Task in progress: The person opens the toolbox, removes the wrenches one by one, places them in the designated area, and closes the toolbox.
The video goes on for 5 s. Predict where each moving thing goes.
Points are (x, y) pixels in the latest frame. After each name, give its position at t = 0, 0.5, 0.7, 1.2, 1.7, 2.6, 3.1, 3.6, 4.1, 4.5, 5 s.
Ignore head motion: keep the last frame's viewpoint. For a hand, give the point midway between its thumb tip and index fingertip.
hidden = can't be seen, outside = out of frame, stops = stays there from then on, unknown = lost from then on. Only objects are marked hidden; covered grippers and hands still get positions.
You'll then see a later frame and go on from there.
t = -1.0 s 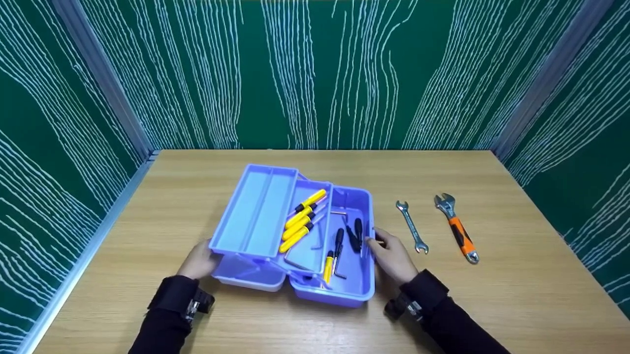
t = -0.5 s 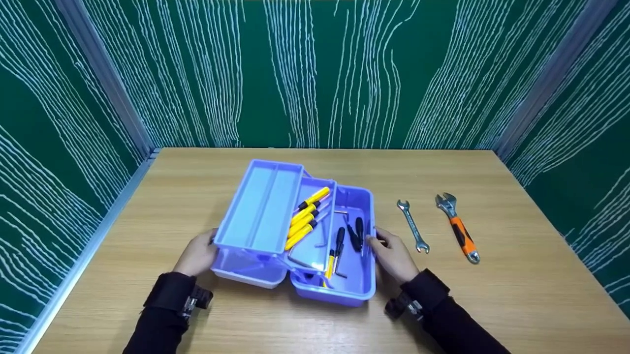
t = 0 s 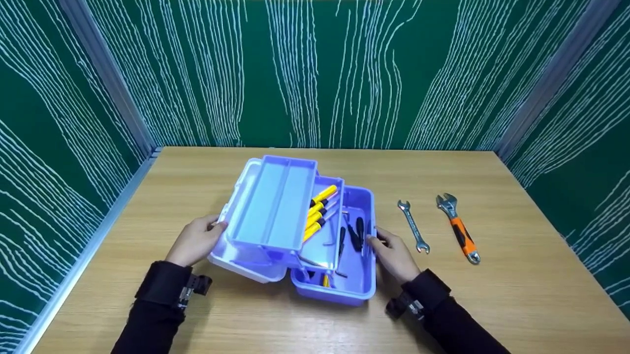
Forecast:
purple toolbox with white lid and pink handle: (298, 231) (301, 227) (303, 225) (316, 223) (329, 224) (332, 229) (333, 232) stops
left hand: (238, 217) (245, 204) (251, 200) (280, 204) (322, 211) (368, 234) (378, 243) (386, 252) stops

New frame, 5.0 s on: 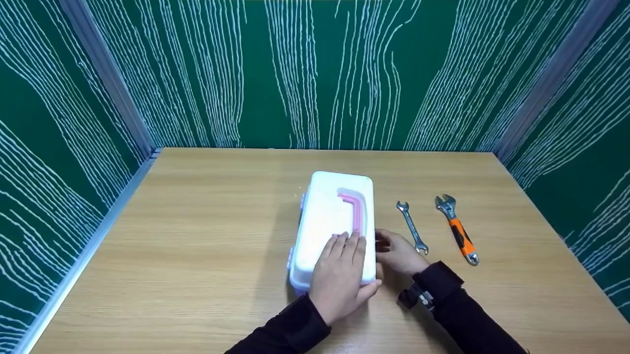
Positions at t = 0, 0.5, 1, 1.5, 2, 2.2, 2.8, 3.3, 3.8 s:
right hand: (380, 240) (393, 242) (398, 230) (391, 225) (388, 227) (388, 229) (386, 230) stops

